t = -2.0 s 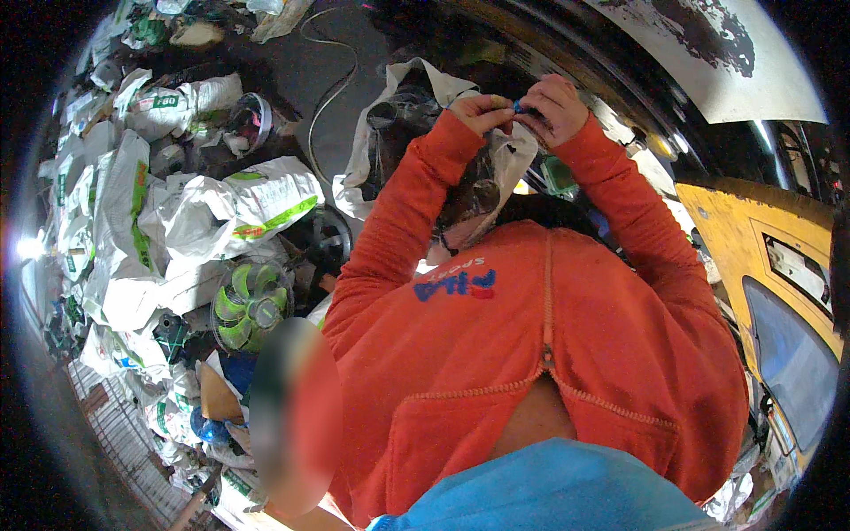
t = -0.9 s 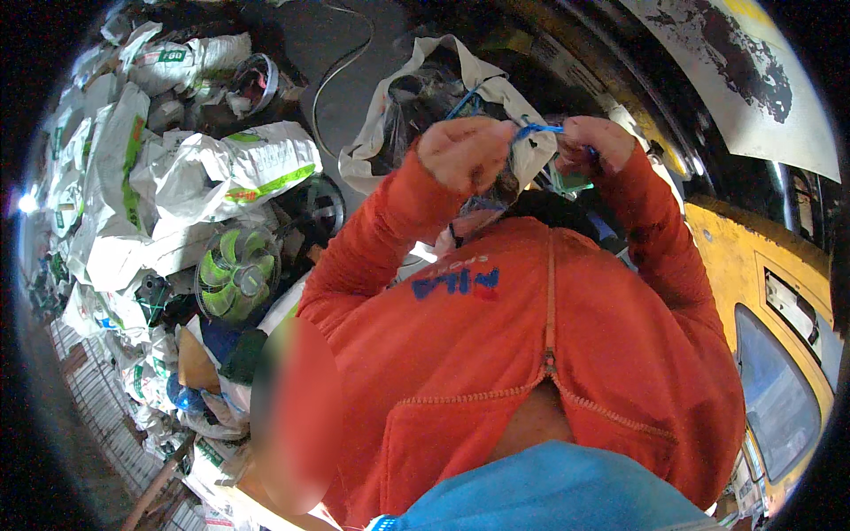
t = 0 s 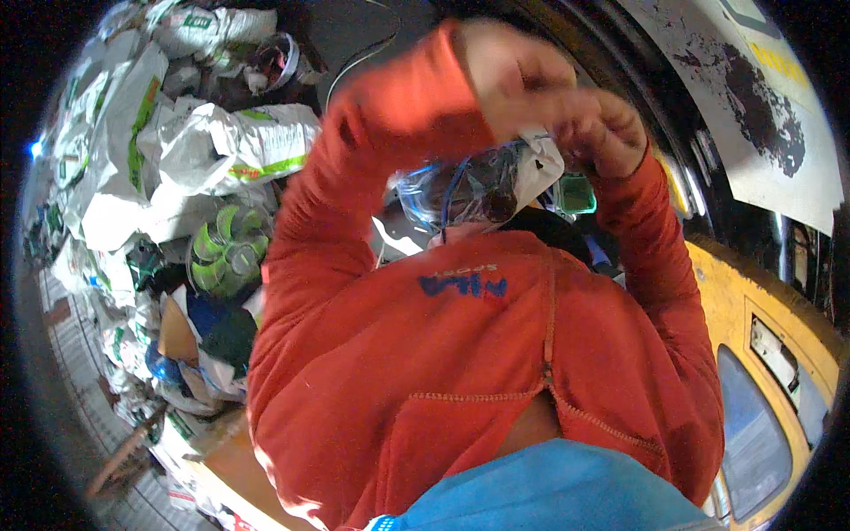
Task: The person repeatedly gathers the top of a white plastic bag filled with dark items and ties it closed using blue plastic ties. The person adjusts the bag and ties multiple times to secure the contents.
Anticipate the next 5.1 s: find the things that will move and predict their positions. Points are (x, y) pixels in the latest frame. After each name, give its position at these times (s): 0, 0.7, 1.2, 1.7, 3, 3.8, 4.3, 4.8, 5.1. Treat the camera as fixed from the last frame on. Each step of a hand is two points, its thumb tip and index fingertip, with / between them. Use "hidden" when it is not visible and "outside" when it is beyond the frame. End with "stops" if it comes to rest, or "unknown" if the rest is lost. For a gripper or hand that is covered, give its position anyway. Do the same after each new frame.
white woven sack filled with dark parts: (465, 179) (465, 179) (465, 179) (410, 149) (430, 123) (432, 125) (439, 131) (439, 130) (430, 119)
blue plastic tie string: hidden (581, 118) (533, 54) (452, 107) (497, 58) (490, 58) (484, 57) (485, 55) (491, 56)
left hand: (550, 80)/(550, 84) (565, 134)/(571, 137) (504, 122)/(516, 137) (460, 135)/(470, 142) (484, 79)/(498, 87) stops
right hand: (589, 117)/(566, 124) (681, 57)/(676, 83) outside (488, 57)/(479, 50) (481, 46)/(472, 38) (483, 40)/(480, 50) (492, 59)/(481, 53) (488, 57)/(478, 46) (476, 46)/(467, 35)

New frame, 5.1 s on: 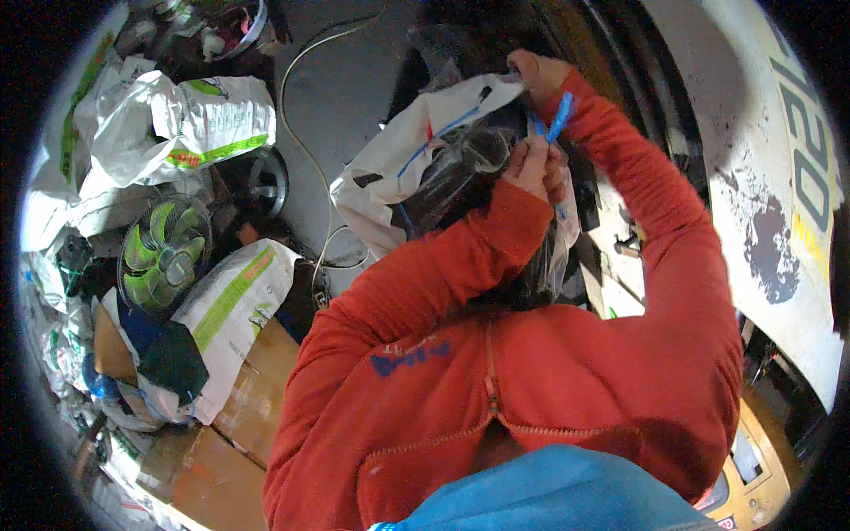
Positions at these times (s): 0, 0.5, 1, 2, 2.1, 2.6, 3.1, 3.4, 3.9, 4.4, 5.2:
white woven sack filled with dark parts: (454, 166) (450, 170) (455, 170) (468, 206) (463, 212) (462, 208) (472, 197) (458, 195) (467, 210) (483, 210) (453, 272)
blue plastic tie string: (559, 119) (558, 119) (557, 115) (552, 67) (551, 88) (541, 51) (510, 13) (503, 64) (529, 133) (503, 183) (479, 209)
left hand: (539, 142)/(552, 157) (537, 141)/(550, 157) (540, 142)/(551, 153) (531, 71)/(520, 90) (543, 94)/(523, 108) (517, 44)/(500, 66) (477, 8)/(462, 28) (516, 2)/(500, 11) (515, 163)/(499, 182) (480, 221)/(467, 225) (486, 141)/(472, 173)
right hand: (516, 78)/(510, 62) (528, 90)/(518, 74) (525, 46)/(520, 46) (524, 151)/(536, 130) (519, 159)/(529, 138) (505, 122)/(505, 117) (511, 118)/(505, 99) (509, 146)/(499, 124) (516, 150)/(507, 133) (496, 321)/(489, 309) (461, 308)/(465, 288)

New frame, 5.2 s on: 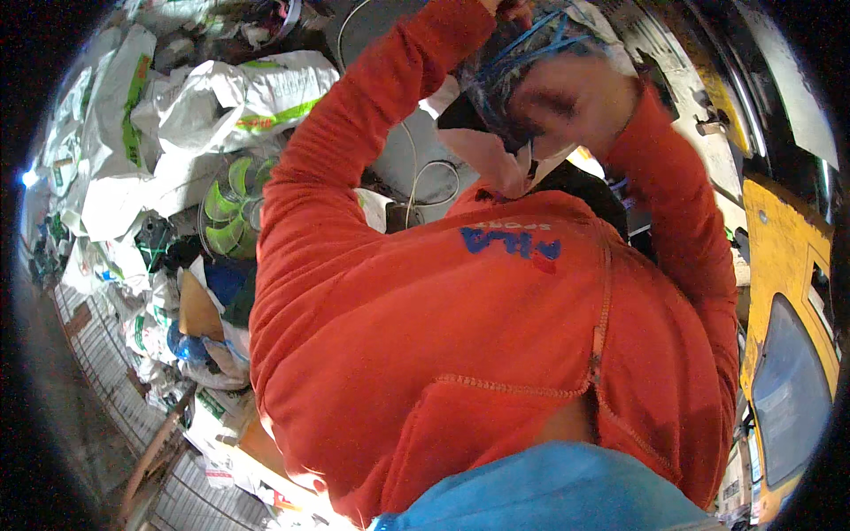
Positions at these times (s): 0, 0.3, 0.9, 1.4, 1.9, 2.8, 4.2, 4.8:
white woven sack filled with dark parts: (511, 86) (532, 86) (513, 81) (518, 66) (523, 70) (549, 51) (532, 49) (506, 56)
blue plastic tie string: (525, 40) (523, 38) (538, 30) (539, 70) (552, 58) outside outside (464, 7)
left hand: outside/(505, 9) outside/(495, 21) (525, 61)/(514, 71) (504, 93)/(505, 84) (519, 76)/(523, 68) outside (498, 31)/(501, 36) (465, 50)/(469, 31)
right hand: (527, 116)/(530, 105) (449, 170)/(458, 144) (457, 156)/(465, 152) (463, 156)/(460, 148) (605, 51)/(598, 40) outside outside (501, 117)/(487, 102)

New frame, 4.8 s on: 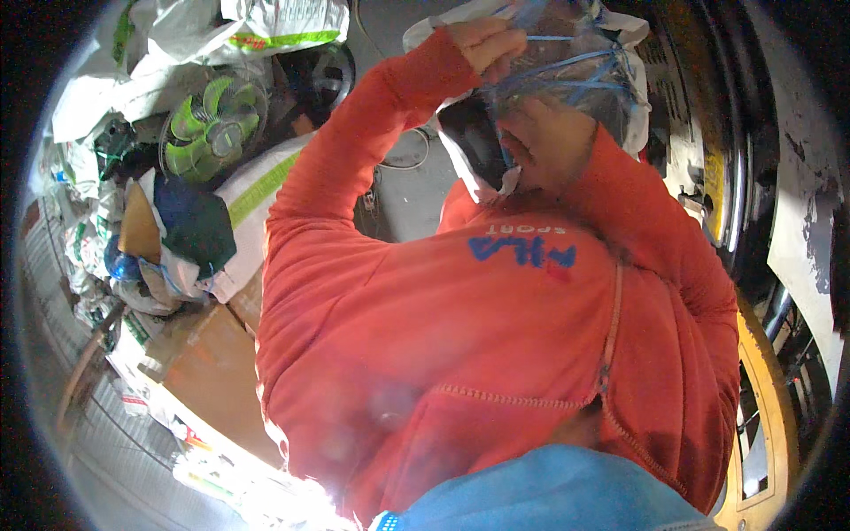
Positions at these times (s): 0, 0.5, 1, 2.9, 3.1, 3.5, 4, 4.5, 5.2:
white woven sack filled with dark parts: (545, 86) (510, 121) (504, 104) (561, 154) (558, 138) (538, 128) (532, 122) (533, 114) (587, 185)
blue plastic tie string: (529, 20) (534, 92) (513, 139) (628, 94) (575, 50) (544, 12) (555, 2) outside (621, 91)
yellow sliding machine door with window: (760, 431) (760, 431) (760, 431) (760, 431) (760, 431) (705, 427) hidden hidden (818, 264)
left hand: (506, 61)/(521, 46) (521, 91)/(529, 75) (483, 186)/(484, 169) (583, 69)/(585, 59) (537, 58)/(536, 43) (504, 25)/(501, 13) (509, 35)/(477, 25) (525, 22)/(499, 9) (653, 115)/(638, 87)
right hand: (513, 142)/(506, 123) (543, 68)/(529, 53) (530, 109)/(526, 103) (663, 107)/(665, 93) (645, 358)/(650, 358) (648, 481)/(640, 480) unknown

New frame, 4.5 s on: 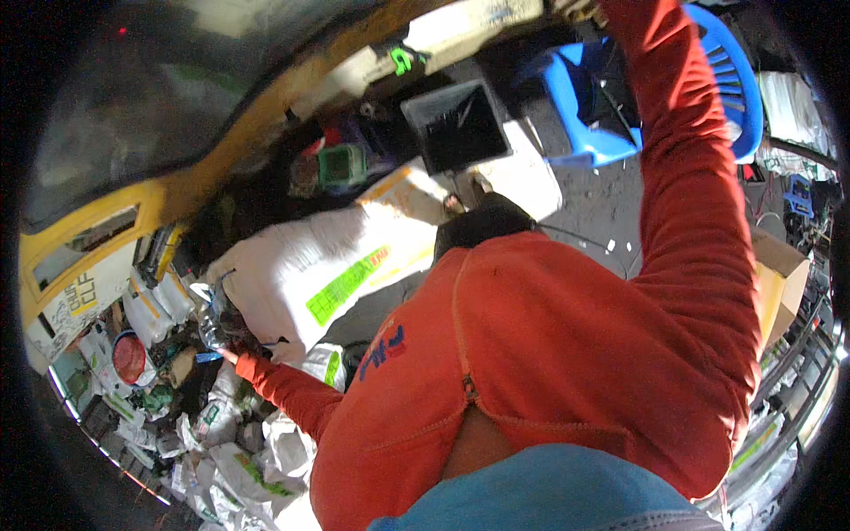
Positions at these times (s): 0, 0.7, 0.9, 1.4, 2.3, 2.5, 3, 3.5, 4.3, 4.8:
white woven sack filled with dark parts: (299, 279) (299, 257) (296, 248) (293, 250) (314, 251) (315, 247) (305, 258) (305, 269) (295, 268) (309, 270)
blue plastic tie string: (209, 354) (210, 323) (212, 319) (209, 326) (215, 309) (216, 309) (213, 312) (217, 334) (212, 328) (214, 326)
yellow sliding machine door with window: hidden (135, 92) (135, 92) (135, 92) (135, 92) (135, 92) (135, 92) (144, 111) outside outside
black molded plastic part: hidden hidden hidden hidden (685, 76) (665, 98) (644, 81) (714, 66) hidden hidden
left hand: (231, 330)/(234, 336) (213, 282)/(208, 301) (214, 283)/(206, 303) (212, 282)/(205, 302) (188, 263)/(181, 279) (188, 271)/(182, 286) (198, 275)/(193, 289) (204, 290)/(202, 304) (205, 294)/(205, 307) (216, 304)/(218, 315)

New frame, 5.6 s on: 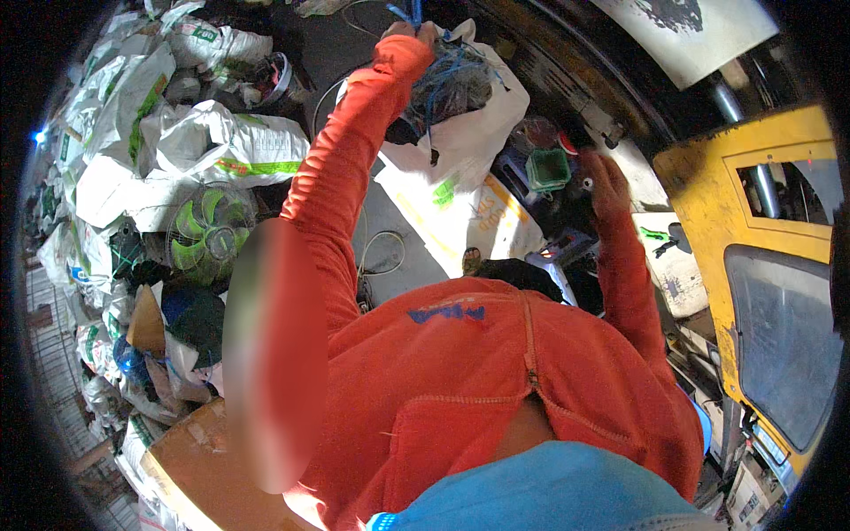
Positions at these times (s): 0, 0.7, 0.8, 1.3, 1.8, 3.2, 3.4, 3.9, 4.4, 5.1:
white woven sack filled with dark parts: (452, 139) (448, 76) (451, 72) (456, 68) (448, 85) (445, 90) (440, 92) (427, 89) (428, 90) (422, 87)
blue plastic tie string: (414, 19) outside outside (491, 8) (465, 12) (458, 7) (493, 7) (448, 73) (410, 45) (450, 45)
left hand: (426, 34)/(415, 27) outside outside (453, 32)/(449, 35) (450, 35)/(448, 31) (454, 18)/(448, 24) (458, 28)/(461, 21) (461, 44)/(463, 45) (453, 50)/(459, 47) (451, 44)/(456, 43)
right hand: (598, 170)/(588, 165) (450, 21)/(441, 20) (454, 21)/(446, 22) (488, 18)/(484, 30) outside/(461, 5) (472, 30)/(465, 23) (450, 35)/(445, 34) (455, 73)/(450, 66) (430, 59)/(429, 53) (449, 64)/(446, 61)

